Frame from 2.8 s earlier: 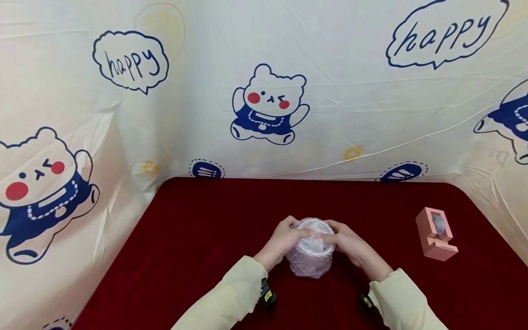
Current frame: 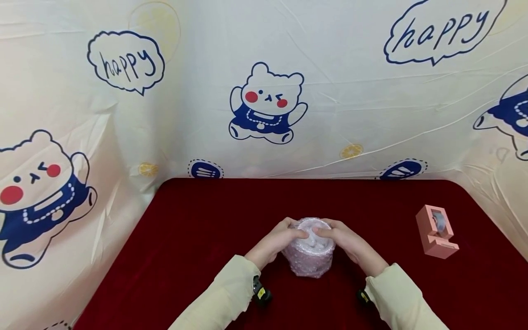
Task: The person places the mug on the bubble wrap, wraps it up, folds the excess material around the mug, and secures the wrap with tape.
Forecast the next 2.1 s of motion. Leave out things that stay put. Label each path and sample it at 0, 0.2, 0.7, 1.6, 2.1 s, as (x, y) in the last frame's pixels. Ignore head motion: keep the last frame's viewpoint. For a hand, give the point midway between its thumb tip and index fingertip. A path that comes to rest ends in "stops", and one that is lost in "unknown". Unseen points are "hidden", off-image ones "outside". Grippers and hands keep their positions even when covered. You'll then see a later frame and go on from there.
left hand: (298, 231) (298, 231) (298, 231) (294, 241) (295, 243)

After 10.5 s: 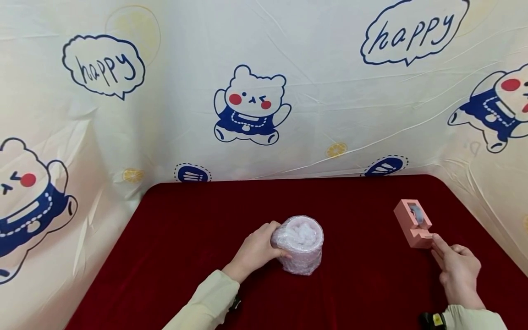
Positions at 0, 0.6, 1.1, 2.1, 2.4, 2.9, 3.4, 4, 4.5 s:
right hand: (437, 241) (436, 245) (439, 247) (440, 248) (437, 248) (433, 244) (431, 242) (429, 242) (426, 245)

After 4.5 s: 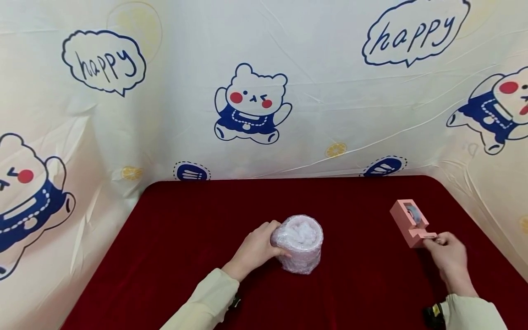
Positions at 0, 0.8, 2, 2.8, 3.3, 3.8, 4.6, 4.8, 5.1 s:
strip of clear tape: (425, 237) (424, 244) (312, 249) (296, 251) (288, 251) (284, 251) (284, 253) stops
left hand: (280, 244) (280, 242) (278, 239) (277, 239) (276, 240) (269, 248) (273, 252) stops
right hand: (425, 245) (431, 250) (315, 259) (298, 262) (291, 263) (286, 266) (288, 270) stops

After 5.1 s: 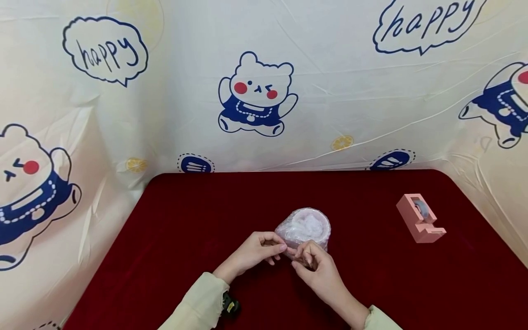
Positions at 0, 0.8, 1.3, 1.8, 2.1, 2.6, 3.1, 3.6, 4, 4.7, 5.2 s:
left hand: (279, 248) (268, 247) (267, 257) (267, 252) (268, 250) (267, 242) (273, 256) (274, 250) (273, 245) (276, 233) (278, 237)
right hand: (294, 266) (306, 268) (310, 269) (313, 262) (313, 259) (314, 258) (314, 258) (314, 259) (313, 259) (313, 257) (317, 249)

